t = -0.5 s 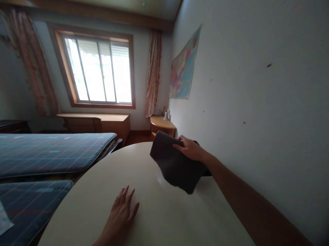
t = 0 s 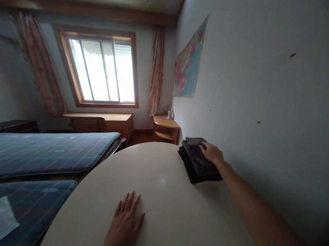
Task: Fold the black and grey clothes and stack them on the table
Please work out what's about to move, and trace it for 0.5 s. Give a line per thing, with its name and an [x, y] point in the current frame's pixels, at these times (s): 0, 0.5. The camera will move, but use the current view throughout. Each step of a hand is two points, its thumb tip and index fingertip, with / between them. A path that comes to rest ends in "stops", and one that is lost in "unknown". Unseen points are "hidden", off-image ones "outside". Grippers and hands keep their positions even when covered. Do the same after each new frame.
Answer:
left hand: [142, 213]/[139, 196] [142, 213]/[147, 196]
right hand: [200, 147]/[202, 144] [183, 171]/[183, 161]

